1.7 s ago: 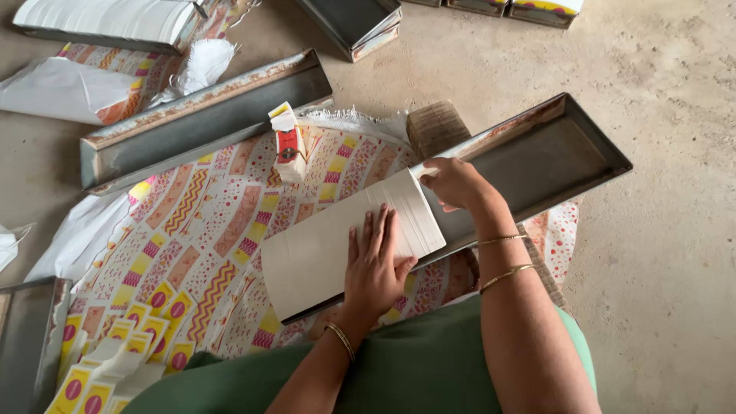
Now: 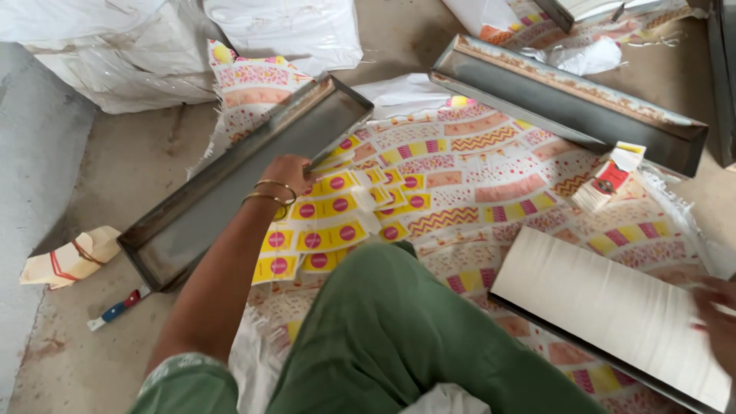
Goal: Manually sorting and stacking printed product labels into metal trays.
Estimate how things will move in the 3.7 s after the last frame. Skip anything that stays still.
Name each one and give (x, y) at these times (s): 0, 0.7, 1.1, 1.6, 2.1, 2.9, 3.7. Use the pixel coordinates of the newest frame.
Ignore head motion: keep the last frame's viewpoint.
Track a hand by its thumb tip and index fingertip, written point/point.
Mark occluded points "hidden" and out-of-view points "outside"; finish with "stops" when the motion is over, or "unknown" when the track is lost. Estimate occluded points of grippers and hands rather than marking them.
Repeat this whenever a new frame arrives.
thick bunch of yellow and pink labels: (324, 213) (314, 208) (321, 206) (306, 201) (324, 211) (386, 178) (367, 337)
left hand: (322, 176)/(312, 162) (344, 251)/(335, 210) (353, 245)/(342, 210) (328, 232)/(319, 206) (276, 220)/(270, 202) (273, 221)/(267, 207) (335, 295)/(329, 261)
right hand: (705, 298)/(703, 282) (368, 233)/(372, 243) (375, 233)/(377, 238) (362, 169)/(358, 188) (328, 161)/(355, 188) (391, 139)/(415, 143) (403, 240)/(416, 233)

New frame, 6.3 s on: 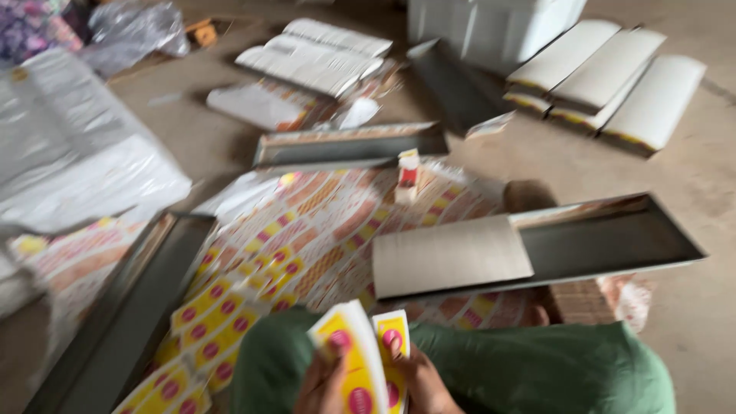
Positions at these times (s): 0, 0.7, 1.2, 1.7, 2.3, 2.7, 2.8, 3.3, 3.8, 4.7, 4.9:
thick bunch of yellow and pink labels: (363, 361) (330, 373) (269, 404) (279, 401) (296, 401) (285, 399) (282, 397) (276, 396) (282, 395) (295, 397) (297, 395)
left hand: (359, 383)/(353, 365) (289, 407)/(279, 359) outside/(203, 408) outside/(205, 395) (280, 361)/(267, 345) (260, 365)/(247, 341) (250, 365)/(235, 340) outside/(211, 399) outside/(225, 394) (280, 356)/(268, 338) (279, 359)/(270, 338)
right hand: (392, 343)/(374, 339) (336, 405)/(339, 352) outside/(261, 373) outside/(270, 376) (355, 338)/(317, 341) outside/(275, 355) outside/(275, 356) (296, 413)/(280, 367) outside/(280, 369) (351, 347)/(324, 328) (301, 413)/(295, 353)

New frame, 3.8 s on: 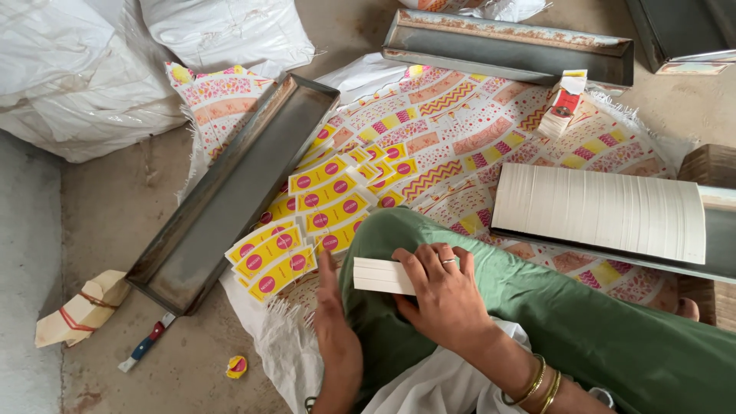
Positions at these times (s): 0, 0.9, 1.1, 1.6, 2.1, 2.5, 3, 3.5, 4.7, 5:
thick bunch of yellow and pink labels: (400, 276) (417, 282) (415, 282) (412, 270) (606, 168) (734, 197) (692, 208) (702, 205) (721, 213) (721, 213)
left hand: (334, 293)/(342, 257) (400, 241)/(387, 222) (397, 244)/(389, 222) (388, 281)/(388, 243) (535, 182)/(549, 118) (571, 192)/(574, 149) (556, 197)/(555, 175) (702, 251)/(704, 197) (682, 217)/(690, 177) (670, 212)/(674, 171)
right hand: (399, 298)/(400, 253) (490, 258)/(455, 230) (411, 299)/(420, 243) (422, 295)/(426, 250) (600, 206)/(622, 180) (722, 210)/outside (677, 206)/(708, 205) (702, 191)/(703, 185) (694, 205)/(690, 195) (699, 215)/(705, 197)

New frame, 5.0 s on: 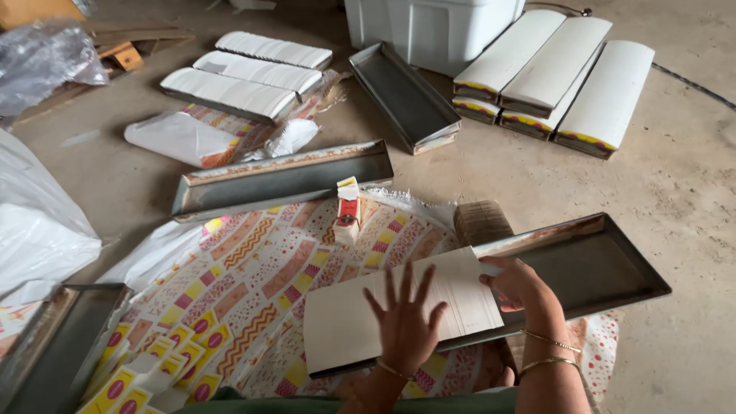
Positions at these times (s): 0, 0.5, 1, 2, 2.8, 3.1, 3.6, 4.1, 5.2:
thin bunch of yellow and pink labels: hidden hidden (128, 392) outside (134, 395) (17, 393) outside outside outside
left hand: (445, 302)/(429, 266) (367, 324)/(351, 289) (136, 409)/(118, 403) outside/(96, 412) (140, 403)/(138, 386) (11, 404)/outside outside outside outside
right hand: (480, 278)/(480, 258) (489, 273)/(489, 253) (435, 299)/(423, 275) (119, 386)/(133, 393) outside/(165, 403) outside/(171, 396) outside outside outside

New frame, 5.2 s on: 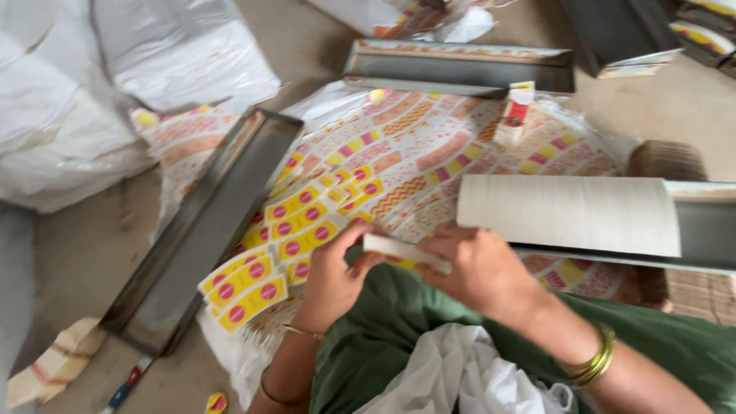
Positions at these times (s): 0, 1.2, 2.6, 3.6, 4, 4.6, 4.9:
thin bunch of yellow and pink labels: (405, 253) (659, 210) hidden hidden hidden hidden hidden
bunch of yellow and pink labels: (246, 290) hidden (245, 282) (219, 279) (220, 272) (80, 288) (335, 322)
left hand: (383, 251)/(379, 232) (676, 247)/(675, 196) (260, 288)/(231, 246) (252, 297)/(227, 264) (242, 289)/(225, 259) (87, 303)/(86, 297) (312, 357)/(327, 338)
right hand: (424, 275)/(426, 251) (672, 200)/(669, 203) unknown

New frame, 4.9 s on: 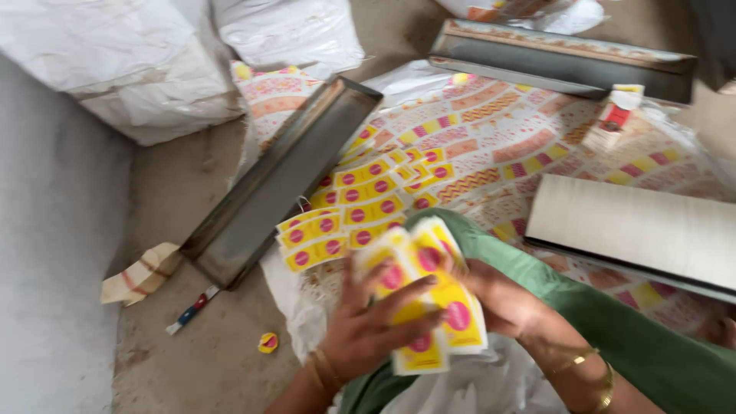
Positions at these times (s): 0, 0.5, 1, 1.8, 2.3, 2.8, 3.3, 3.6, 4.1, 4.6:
bunch of yellow and pink labels: (422, 299) (458, 309) (487, 303) (496, 310) (494, 311) (473, 312) (456, 312) (454, 307) (470, 303) (425, 281)
left hand: (406, 326)/(429, 311) (452, 274)/(423, 231) (478, 293)/(472, 295) (484, 292)/(485, 290) (473, 291)/(470, 290) (458, 291)/(444, 300) (440, 283)/(441, 293) (418, 276)/(426, 279) (464, 285)/(460, 288) (428, 306)/(417, 262)
right hand: (447, 255)/(414, 263) (475, 289)/(472, 279) (496, 294)/(493, 292) (514, 292)/(504, 288) (516, 290)/(502, 285) (496, 288)/(483, 280) (484, 284)/(477, 289) (495, 277)/(478, 279) (513, 278)/(473, 281) (445, 299)/(437, 262)

